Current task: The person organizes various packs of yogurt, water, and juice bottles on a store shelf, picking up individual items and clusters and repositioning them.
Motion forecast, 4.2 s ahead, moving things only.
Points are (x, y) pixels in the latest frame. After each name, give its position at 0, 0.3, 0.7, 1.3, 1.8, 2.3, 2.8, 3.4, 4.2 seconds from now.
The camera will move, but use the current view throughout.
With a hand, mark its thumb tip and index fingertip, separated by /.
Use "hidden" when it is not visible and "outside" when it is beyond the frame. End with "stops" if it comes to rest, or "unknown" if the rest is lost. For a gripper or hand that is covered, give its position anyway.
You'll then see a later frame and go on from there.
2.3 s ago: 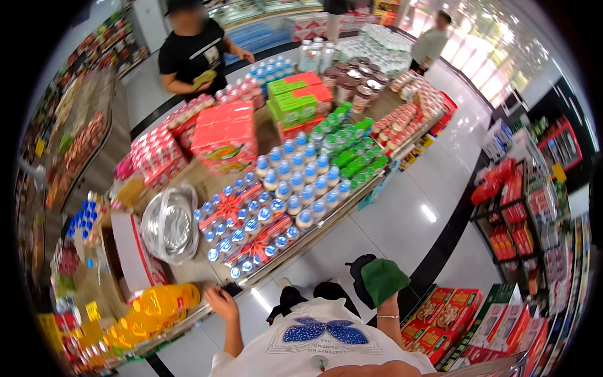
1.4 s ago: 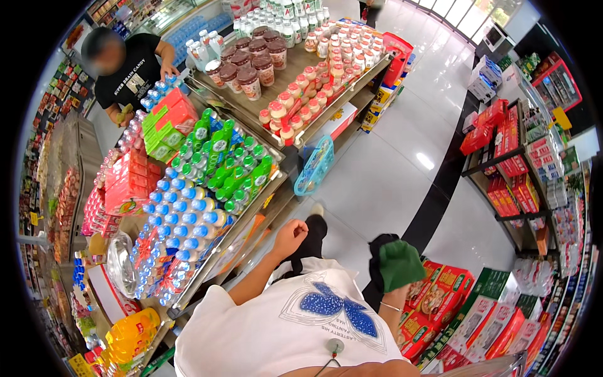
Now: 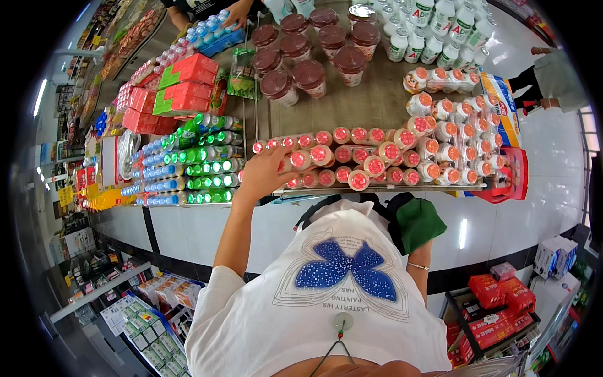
green and black cloth: (416, 221) (413, 219) (414, 225) (414, 230) (444, 220) (507, 211) (447, 201) (436, 207) (467, 121)
four-pack of white bottles with orange caps: (494, 130) (494, 130) (494, 130) (494, 130) (494, 130) (494, 130) (494, 130) (494, 131) (513, 126)
left hand: (297, 174)/(289, 148) (296, 177)/(288, 150) (294, 173)/(290, 152) (319, 177)/(321, 168) (374, 200)/(377, 197) (455, 207)/(462, 200) (435, 188)/(445, 187) (418, 195)/(432, 194) (444, 186)/(441, 159)
right hand: (402, 216)/(412, 208) (404, 209)/(408, 204) (410, 213)/(412, 209) (413, 215)/(411, 213) (452, 206)/(448, 203) (514, 197)/(509, 199) (503, 169)/(499, 164) (489, 147)/(491, 140) (471, 148)/(469, 124)

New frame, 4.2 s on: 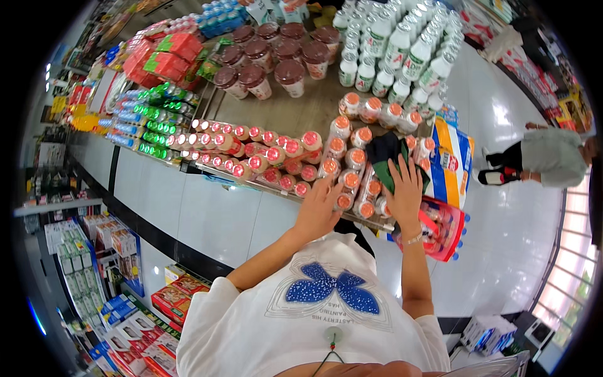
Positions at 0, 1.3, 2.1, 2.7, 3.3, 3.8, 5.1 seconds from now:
green and black cloth: (390, 158) (374, 242) (393, 223) (419, 221) (402, 228) (349, 228) (391, 154)
four-pack of white bottles with orange caps: (387, 200) (387, 200) (387, 200) (387, 200) (387, 200) (401, 167) (458, 178)
left hand: (338, 212)/(341, 184) (333, 210)/(341, 191) (358, 217)/(367, 207) (357, 219)/(366, 208) (361, 226)/(369, 212) (349, 212)/(356, 200) (386, 181)/(386, 172)
right hand: (387, 187)/(390, 161) (382, 247)/(382, 236) (402, 198)/(420, 190) (420, 219)/(432, 214) (402, 226)/(407, 216) (383, 181)/(399, 179) (453, 178)/(459, 185)

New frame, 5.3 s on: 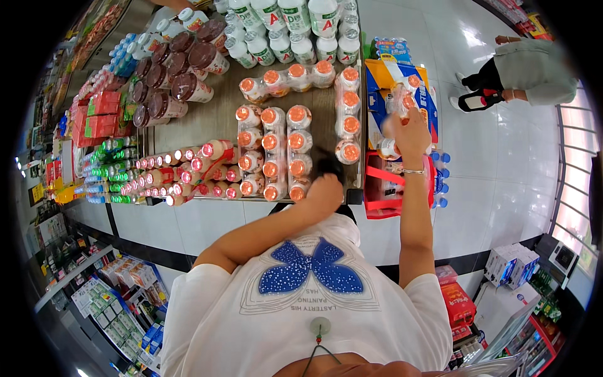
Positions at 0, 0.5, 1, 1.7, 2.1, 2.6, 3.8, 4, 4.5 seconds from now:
green and black cloth: (328, 167) (301, 214) (275, 207) (286, 142) (313, 136) (320, 133) (256, 222) (254, 219) (264, 176)
four-pack of white bottles with orange caps: (273, 154) (273, 154) (273, 154) (273, 154) (273, 154) (273, 154) (273, 154) (278, 152) (302, 152)
four-pack of white bottles with orange caps: (300, 153) (300, 153) (302, 147) (344, 178) (382, 207) (395, 211) (310, 140) stops
left hand: (331, 192)/(332, 184) (289, 204)/(301, 193) (256, 205)/(267, 182) (279, 135)/(283, 114) (320, 165)/(329, 148) (319, 141)/(323, 132) (245, 223)/(249, 202) (244, 220)/(246, 197) (259, 176)/(253, 151)
right hand: (395, 115)/(408, 116) (391, 119)/(417, 111) (295, 146)/(321, 118) (334, 182)/(374, 155) (378, 207)/(409, 188) (391, 210)/(421, 194) (290, 144)/(309, 111) (275, 157)/(301, 130) (314, 160)/(322, 139)

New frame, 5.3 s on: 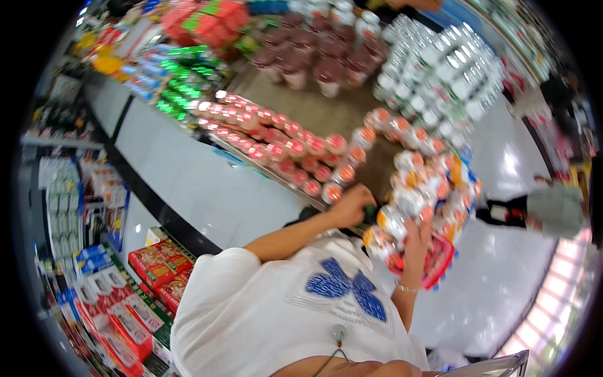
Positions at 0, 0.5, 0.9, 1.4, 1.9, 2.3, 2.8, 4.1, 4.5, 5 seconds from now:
green and black cloth: (368, 214) (332, 231) (334, 228) (338, 228) (352, 221) (318, 223) (314, 220) (324, 218) (304, 228) (307, 226)
four-pack of white bottles with orange caps: (351, 165) (351, 165) (351, 165) (351, 165) (351, 165) (351, 164) (356, 175) (385, 185) (360, 175) (361, 175)
four-pack of white bottles with orange caps: (403, 209) (377, 184) (376, 185) (382, 188) stops
four-pack of white bottles with orange caps: (405, 191) (405, 191) (405, 191) (405, 191) (408, 203) (409, 193) stops
four-pack of white bottles with orange caps: (431, 187) (431, 187) (430, 188) (420, 201) (422, 214) stops
left hand: (359, 214)/(371, 208) (351, 216)/(341, 190) (364, 217)/(349, 187) (369, 222)/(367, 184) (362, 227)/(361, 195) (323, 217)/(317, 198) (318, 213)/(314, 194) (317, 209)/(321, 212) (285, 220)/(292, 224) (294, 216)/(300, 221)
right hand: (409, 222)/(420, 207) (374, 183)/(392, 176) (419, 203)/(436, 200) (403, 221)/(424, 213) (403, 227)/(428, 217) (341, 164)/(370, 149) (353, 170)/(372, 162) (383, 182)/(394, 176) (353, 169)/(379, 168) (340, 197)/(347, 182)

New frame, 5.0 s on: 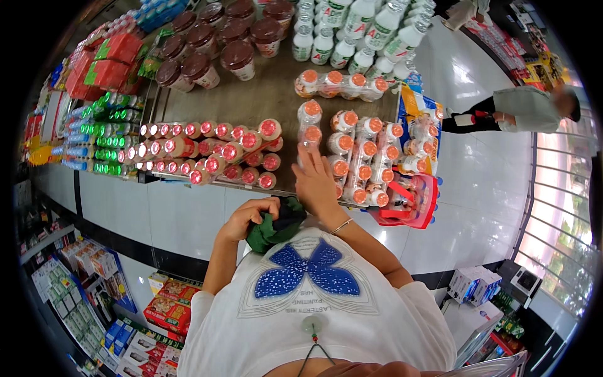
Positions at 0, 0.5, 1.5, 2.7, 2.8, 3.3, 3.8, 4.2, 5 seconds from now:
four-pack of white bottles with orange caps: (309, 147) (312, 146) (300, 144) (294, 142) stops
four-pack of white bottles with orange caps: (339, 155) (339, 155) (324, 151) (318, 152) stops
four-pack of white bottles with orange caps: (421, 141) (424, 132) (422, 144) (392, 162) (392, 162) (386, 155) (383, 161) (384, 168) (384, 168)
four-pack of white bottles with orange caps: (384, 165) (384, 165) (372, 150) (367, 149) (367, 149) (367, 149) (367, 149) (364, 147) (366, 158)
left hand: (258, 222)/(267, 222) (264, 216)/(268, 222) (303, 184)/(283, 172) (293, 192)/(276, 168) (294, 193)/(276, 168) (295, 193)/(274, 167) (295, 193)/(274, 168) (291, 187)/(274, 167) (291, 187)/(275, 169)
right hand: (298, 177)/(298, 160) (402, 148)/(407, 142) (363, 165)/(375, 152) (393, 172)/(405, 167) (392, 171)/(404, 167) (376, 164)/(392, 156) (381, 153)/(395, 142) (358, 108)/(361, 109) (359, 90)/(359, 76)

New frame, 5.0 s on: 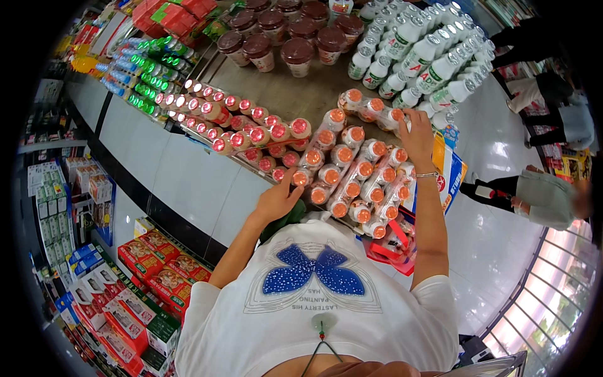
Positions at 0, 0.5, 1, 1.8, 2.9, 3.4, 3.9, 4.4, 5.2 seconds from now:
green and black cloth: (285, 219) (282, 225) (280, 234) (257, 214) (252, 215) (219, 209) (223, 200) (217, 190) (198, 175)
four-pack of white bottles with orange caps: (381, 112) (378, 115) (382, 119) (370, 166) (344, 120) (368, 120) stops
pack of beige yogurt bottles with red lids: (259, 137) (259, 137) (259, 137) (259, 137) (259, 137) (268, 136) (273, 133) (252, 82) (237, 78)
left hand: (301, 189)/(293, 167) (297, 197)/(290, 177) (297, 211)/(295, 196) (274, 195)/(278, 187) (249, 194)/(255, 190) (207, 184)/(218, 185) (217, 175)/(226, 176) (210, 168)/(219, 170) (194, 151)/(202, 155)
right hand: (396, 125)/(401, 112) (390, 129)/(387, 107) (392, 135)/(394, 115) (386, 180)/(385, 154) (337, 126)/(338, 103) (276, 149)/(265, 121) (277, 146)/(272, 121) (252, 93)/(256, 73) (234, 86)/(242, 71)

